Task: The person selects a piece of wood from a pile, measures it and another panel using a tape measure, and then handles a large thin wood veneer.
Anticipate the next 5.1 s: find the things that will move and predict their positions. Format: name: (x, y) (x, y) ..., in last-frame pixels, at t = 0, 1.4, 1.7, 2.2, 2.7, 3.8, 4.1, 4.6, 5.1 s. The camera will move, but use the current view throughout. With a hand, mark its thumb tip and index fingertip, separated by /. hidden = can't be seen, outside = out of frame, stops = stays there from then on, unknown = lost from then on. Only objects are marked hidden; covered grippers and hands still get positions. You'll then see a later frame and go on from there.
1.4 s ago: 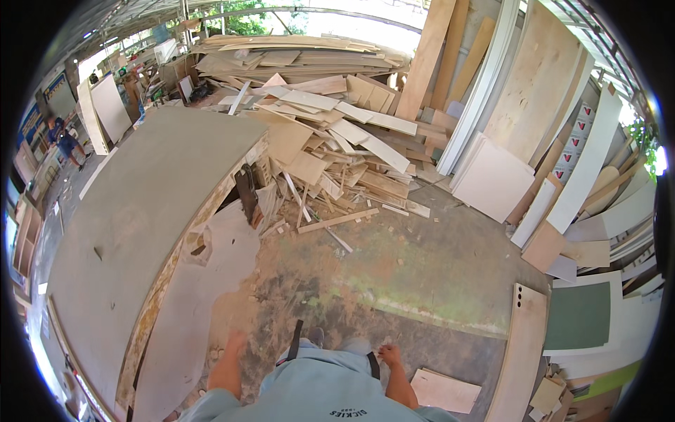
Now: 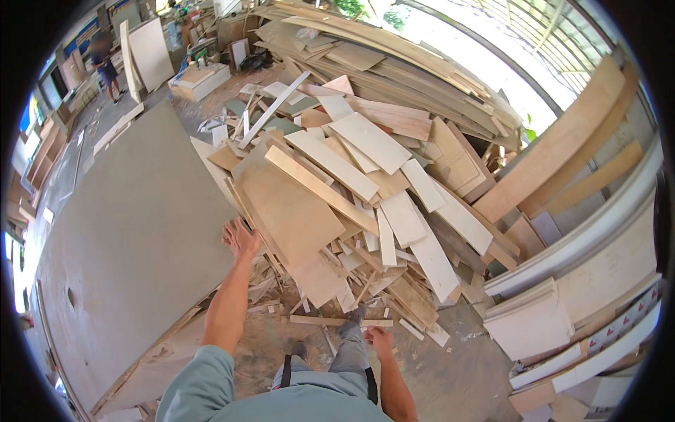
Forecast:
long white plank with scratch marks: (401, 216) (401, 216) (401, 216) (401, 216) (421, 180) (465, 304) (444, 343) (418, 393) outside
left hand: (254, 232)/(235, 219) (236, 242)/(221, 222) (231, 246)/(219, 225) (226, 245)/(216, 224) (236, 247)/(221, 228) (462, 338)/(461, 332) (439, 382)/(439, 371) outside outside
right hand: (371, 329)/(368, 328) (372, 317)/(374, 319) (386, 302)/(388, 302) (408, 249)/(406, 254) (435, 211)/(434, 214) (470, 371)/(468, 373) (449, 411)/(441, 411) (437, 390)/(423, 390) outside

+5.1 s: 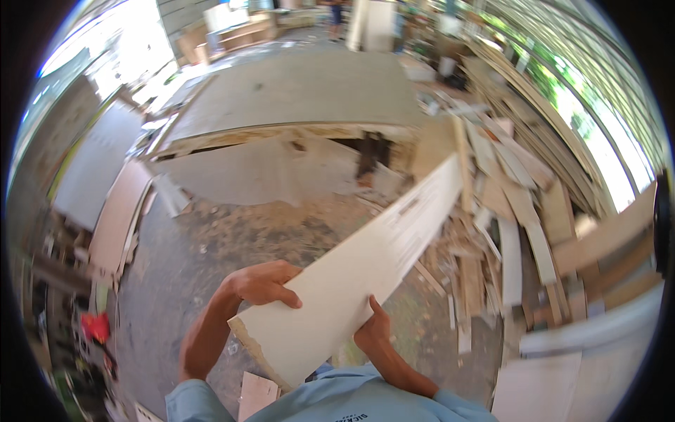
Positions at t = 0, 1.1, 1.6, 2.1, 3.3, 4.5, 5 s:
long white plank with scratch marks: (353, 269) (199, 135) (175, 133) (183, 148) (198, 129) (198, 110) (198, 110)
black tape measure: hidden (146, 139) (146, 139) (146, 139) (146, 139) (185, 122) (216, 113)
left hand: (299, 305)/(308, 295) (152, 227)/(156, 229) (145, 219)/(149, 218) (151, 213)/(153, 213) (149, 171)/(145, 173) (186, 128)/(189, 129) (211, 121)/(211, 121)
right hand: (372, 296)/(360, 292) (192, 159)/(203, 159) (168, 163)/(173, 165) (181, 170)/(188, 172) (187, 146)/(194, 140) (187, 132)/(191, 121) (216, 123)/(221, 120)

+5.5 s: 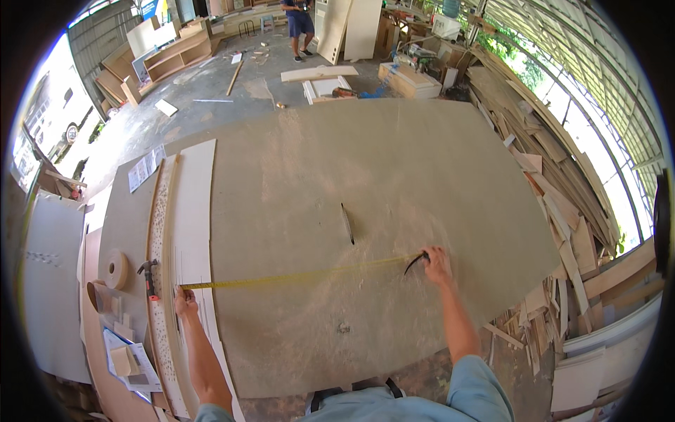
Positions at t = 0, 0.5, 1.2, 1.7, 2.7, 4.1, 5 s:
black tape measure: (426, 255) (394, 233) (381, 229) (381, 231) (309, 398) (181, 334) (169, 389)
left hand: (176, 286)/(179, 285) (190, 274)/(193, 272) (187, 272)/(189, 271) (187, 272)/(190, 272) (299, 391)/(301, 388) outside outside
right hand: (424, 261)/(423, 251) (394, 238)/(393, 232) (377, 236)/(375, 230) (378, 237)/(376, 230) (309, 398)/(298, 375) (183, 326)/(187, 314) (183, 365)/(200, 364)

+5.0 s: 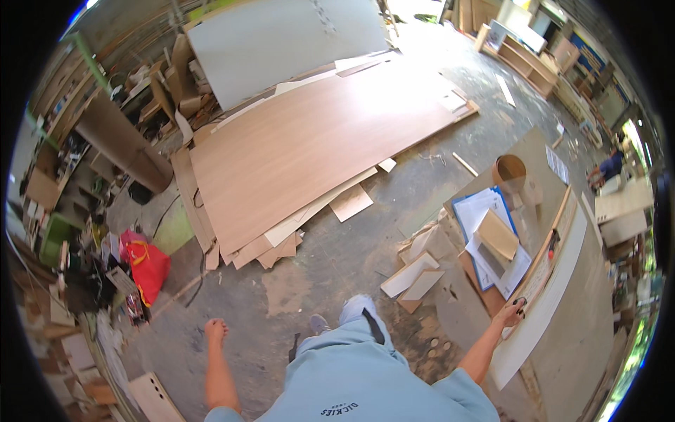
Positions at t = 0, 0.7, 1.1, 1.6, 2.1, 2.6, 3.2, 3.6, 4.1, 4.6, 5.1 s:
black tape measure: (519, 305) (512, 233) (475, 164) (494, 147) (518, 125) (532, 101) (531, 106) (523, 78) (482, 46) (454, 35) (425, 35)
left hand: (220, 320)/(222, 321) (306, 175)/(304, 177) (319, 171)/(316, 174) (421, 108)/(418, 110) (457, 105)/(454, 107) (452, 114)/(448, 116) (490, 65)/(488, 67) (489, 64)/(488, 66) (467, 49)/(466, 51) (451, 38)/(450, 40) (438, 54)/(438, 57)
right hand: (521, 298)/(518, 307) (524, 236)/(520, 229) (481, 162)/(479, 161) (496, 142)/(494, 150) (519, 123)/(517, 126) (532, 98)/(531, 102) (530, 103)/(530, 106) (520, 74)/(522, 78) (481, 46)/(481, 47) (456, 35)/(453, 36) (423, 35)/(424, 37)

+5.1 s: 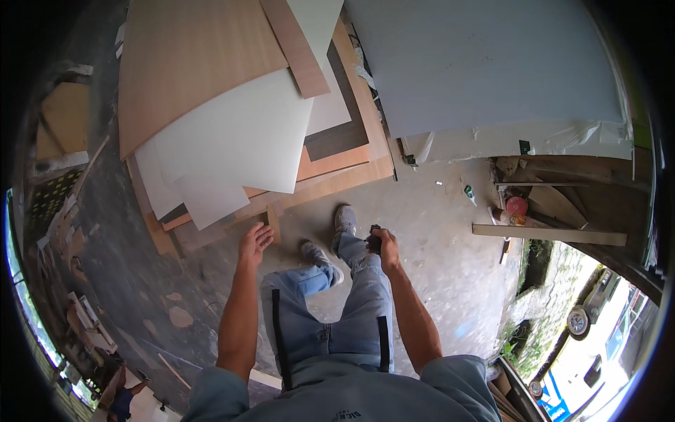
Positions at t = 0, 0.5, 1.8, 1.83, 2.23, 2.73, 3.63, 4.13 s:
black tape measure: (374, 242) (323, 185) (325, 169) (326, 173) (319, 171) (285, 128) (327, 177) (291, 195)
bunch of thin white and wood-grain laminate sheets: (232, 142) (232, 142) (231, 112) (228, 109) (161, 142) (178, 131) (240, 127) (240, 127)
large orange wood veneer sheet: (325, 165) (325, 165) (325, 165) (325, 165) (252, 126) (252, 120) (324, 160) (324, 160)
left hand: (256, 224)/(261, 223) (256, 191)/(260, 198) (220, 160)/(226, 156) (218, 158)/(223, 156) (203, 142)/(204, 150) (209, 153)/(210, 158) (259, 182)/(258, 179) (263, 187)/(266, 183)
right hand: (377, 232)/(371, 235) (325, 175)/(323, 177) (326, 158)/(322, 156) (325, 161)/(322, 160) (320, 163)/(318, 161) (284, 119)/(280, 118) (320, 177)/(324, 179) (287, 203)/(292, 186)

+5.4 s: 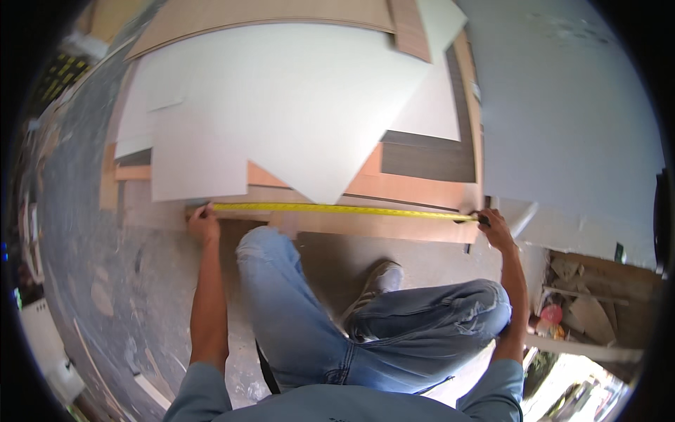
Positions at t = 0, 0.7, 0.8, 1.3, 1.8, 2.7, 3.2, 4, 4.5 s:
black tape measure: (482, 218) (492, 211) stops
right hand: (477, 223)/(477, 212) (487, 214)/(485, 206) stops

